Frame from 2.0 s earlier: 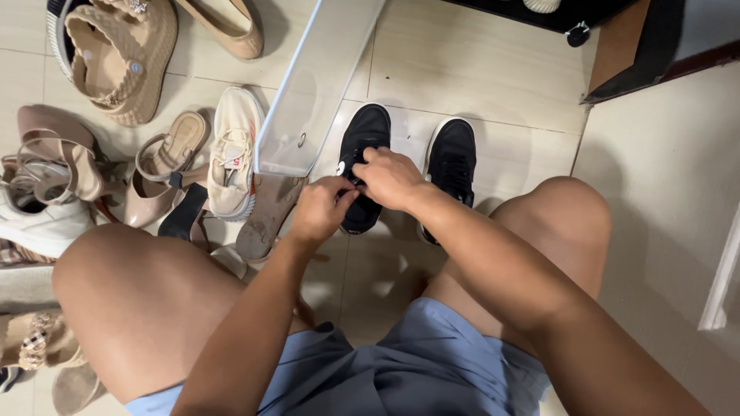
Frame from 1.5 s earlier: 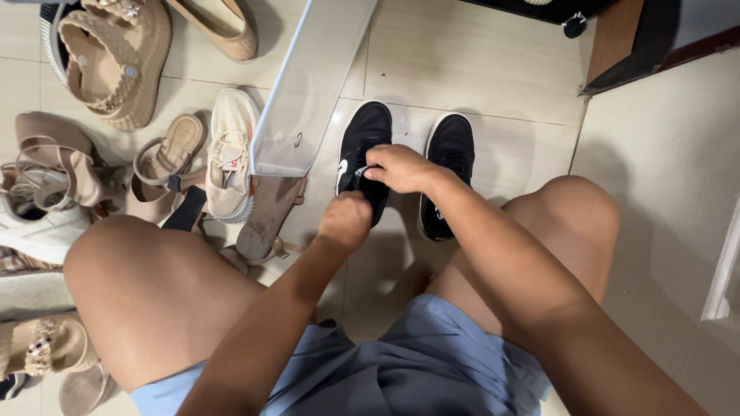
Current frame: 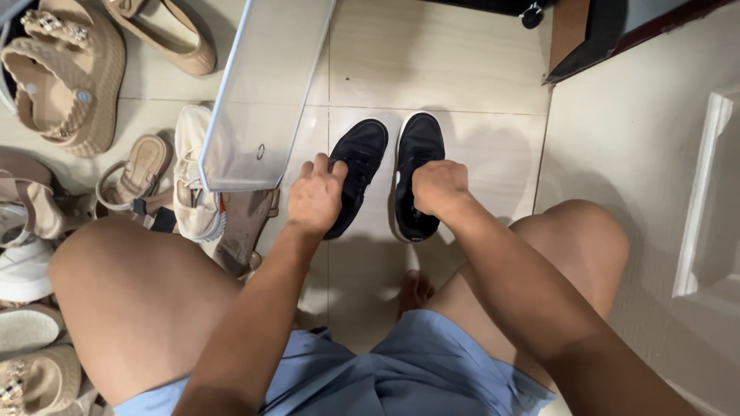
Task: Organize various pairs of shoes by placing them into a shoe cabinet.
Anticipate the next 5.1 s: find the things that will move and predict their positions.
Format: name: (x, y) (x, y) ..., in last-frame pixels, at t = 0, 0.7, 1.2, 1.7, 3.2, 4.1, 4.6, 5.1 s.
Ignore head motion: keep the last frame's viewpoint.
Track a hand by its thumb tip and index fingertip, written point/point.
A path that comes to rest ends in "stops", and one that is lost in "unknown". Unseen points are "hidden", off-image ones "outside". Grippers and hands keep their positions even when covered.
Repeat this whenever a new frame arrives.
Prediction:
black sneaker with white sole: (354, 173) (340, 172) (339, 170) (342, 164) (348, 181) outside outside outside
black sneaker with white sole: (419, 176) (390, 168) (385, 174) (390, 169) (398, 165) outside hidden hidden
left hand: (333, 185)/(338, 172) (331, 190)/(339, 172) (338, 205)/(323, 163) (359, 237)/(351, 225) (347, 173)/(355, 162) (442, 66)/(441, 39) (404, 86)/(404, 56) (396, 76)/(395, 49)
right hand: (428, 196)/(428, 191) (403, 176)/(393, 165) (411, 191)/(404, 175) (387, 246)/(360, 188) (355, 238)/(378, 217) outside outside outside

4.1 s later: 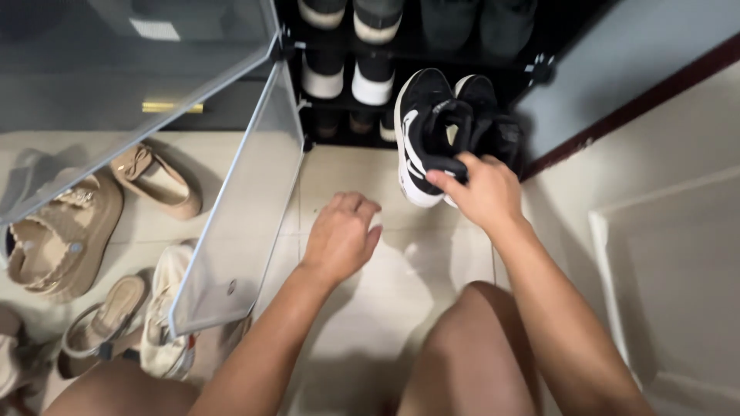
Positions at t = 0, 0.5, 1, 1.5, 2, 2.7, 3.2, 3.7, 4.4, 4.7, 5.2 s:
black sneaker with white sole: (425, 136) (414, 102) (422, 104) (439, 103) (430, 75) stops
black sneaker with white sole: (486, 125) hidden hidden hidden (430, 101) hidden hidden hidden hidden hidden hidden
beige platform sandal: (64, 237) (64, 237) (64, 237) (64, 237) (64, 237) (64, 237) (64, 237) (64, 237) (45, 234) (60, 224) (71, 263)
left hand: (378, 229)/(376, 212) (353, 241)/(352, 221) (349, 233)/(348, 215) (329, 265)/(327, 243) (255, 305)/(254, 295) (82, 390)/(68, 385) (72, 379)/(65, 368) (14, 412)/(9, 410) outside outside outside
right hand: (430, 177)/(454, 167) (414, 88)/(436, 79) (418, 84)/(450, 82) (433, 90)/(464, 63) (315, 194)/(315, 167) outside/(152, 397) (136, 404)/(128, 382) (83, 375)/(88, 350) (35, 283)/(13, 250) (63, 292)/(40, 249) (41, 266)/(47, 257)

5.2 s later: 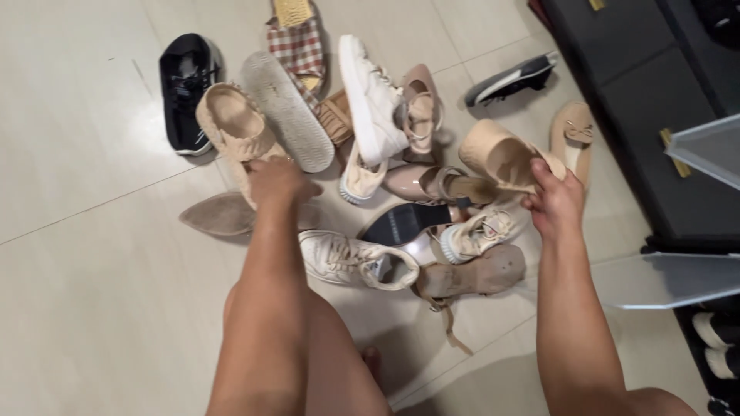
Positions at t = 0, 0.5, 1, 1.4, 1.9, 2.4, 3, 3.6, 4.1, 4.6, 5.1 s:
beige platform sandal: (511, 159) (469, 232) (458, 221) (455, 222) (538, 221) (491, 241) (493, 251) (485, 245) (507, 225) (612, 230) outside
beige platform sandal: (243, 141) (322, 164) (366, 184) (357, 182) (364, 178) (411, 201) (437, 198) (435, 186) (436, 194) (511, 194) outside
left hand: (318, 191)/(275, 163) (337, 156)/(310, 160) (353, 188)/(349, 203) (335, 168)/(337, 184) (343, 145)/(345, 177) (399, 161)/(402, 190) (461, 189)/(453, 208) (459, 224)/(415, 205) (423, 223)/(424, 223) (513, 283)/(512, 249) outside
right hand: (538, 163)/(542, 161) (517, 284)/(505, 254) (476, 297)/(504, 233) (474, 278)/(519, 234) (568, 276)/(522, 250) (509, 325)/(527, 291) (478, 325)/(521, 287) (469, 316)/(486, 288) (492, 310)/(520, 299) (609, 380)/(669, 370) outside

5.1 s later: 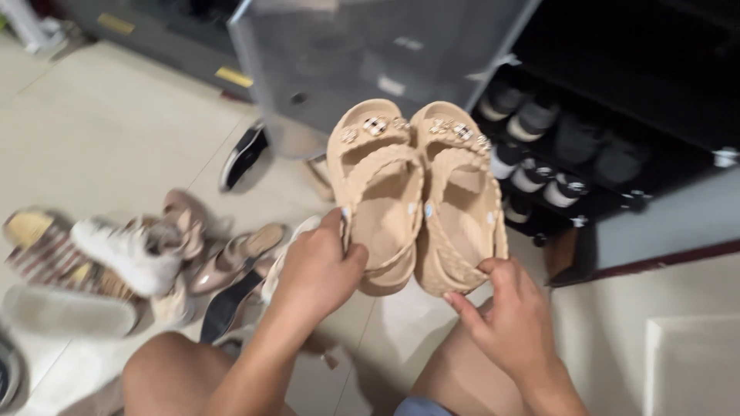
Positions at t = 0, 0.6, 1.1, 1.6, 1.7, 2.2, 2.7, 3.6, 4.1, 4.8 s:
beige platform sandal: (458, 199) (607, 133) (589, 81) (586, 78) (585, 76) (588, 53) (594, 50) stops
beige platform sandal: (376, 196) (548, 109) (551, 71) (547, 57) (548, 56) (550, 32) stops
left hand: (357, 247)/(343, 217) (544, 118)/(538, 117) (594, 90)/(578, 59) (563, 69)/(569, 52) (562, 70)/(570, 51) (550, 58)/(581, 20) (561, 84)/(578, 65) (494, 165)/(494, 118) (482, 170)/(468, 127) (344, 219)/(333, 208)
right hand: (449, 295)/(485, 266) (606, 185)/(657, 161) (597, 113)/(644, 75) (595, 116)/(652, 69) (594, 113)/(649, 65) (595, 94)/(645, 47) (605, 95)/(681, 52) (502, 115)/(514, 98) (492, 140)/(515, 107) (359, 231)/(356, 204)

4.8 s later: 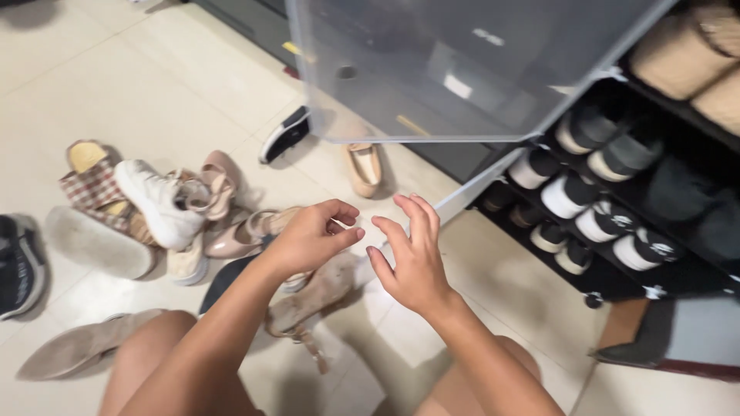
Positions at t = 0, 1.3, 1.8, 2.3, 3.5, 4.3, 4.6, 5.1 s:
white lace-up sneaker: (160, 205) (160, 205) (160, 205) (166, 196) (217, 217) (263, 248) (262, 245) (320, 264)
white lace-up sneaker: hidden (162, 326) (162, 326) (162, 326) (162, 326) (176, 331) (176, 318) (88, 268)
left hand: (361, 230)/(355, 214) (203, 244)/(188, 231) (200, 245)/(190, 228) (182, 254)/(168, 241) (219, 239)/(210, 234) (265, 318)/(243, 295) (239, 290)/(237, 283) (205, 305)/(193, 295)
right hand: (373, 249)/(377, 219) (317, 259)/(333, 231) (297, 266)/(308, 236) (271, 306)/(280, 271) (265, 274)/(277, 249) (253, 292)/(246, 279) (261, 282)/(262, 272) (302, 315)/(309, 299)

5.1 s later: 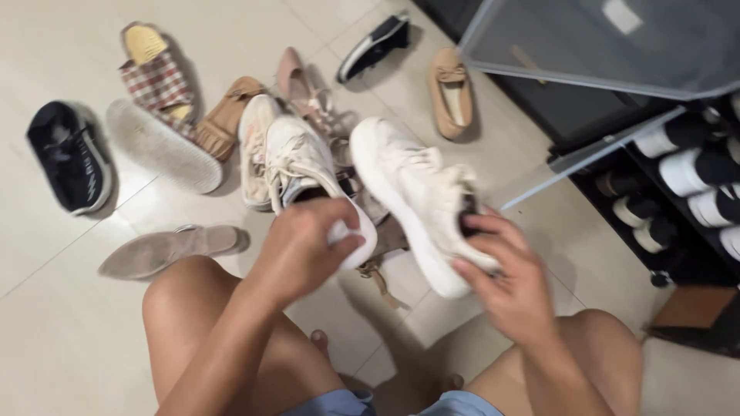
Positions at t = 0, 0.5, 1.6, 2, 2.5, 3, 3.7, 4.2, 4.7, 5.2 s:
white lace-up sneaker: (423, 206) (716, 279) (594, 352) (556, 331) (544, 326) (532, 326) (537, 325) (526, 321) (552, 302) (545, 310)
white lace-up sneaker: (314, 187) outside (580, 316) (536, 302) (531, 297) (533, 296) (531, 294) (529, 293) stops
left hand: (361, 238)/(349, 225) (545, 322)/(559, 326) (544, 320)/(525, 315) (492, 370)/(514, 335) (500, 361)/(506, 332) (498, 363)/(497, 336) (499, 359)/(498, 331) (496, 358)/(495, 330) (499, 350)/(498, 326) (495, 348)/(494, 325)
right hand: (457, 262)/(464, 246) (735, 376)/(719, 335) (562, 350)/(570, 351) (506, 355)/(510, 353) (529, 344)/(530, 333) (527, 296)/(527, 316) (553, 304)/(553, 297) (519, 300)/(523, 299) (553, 299)/(553, 286) (527, 312)/(532, 304)

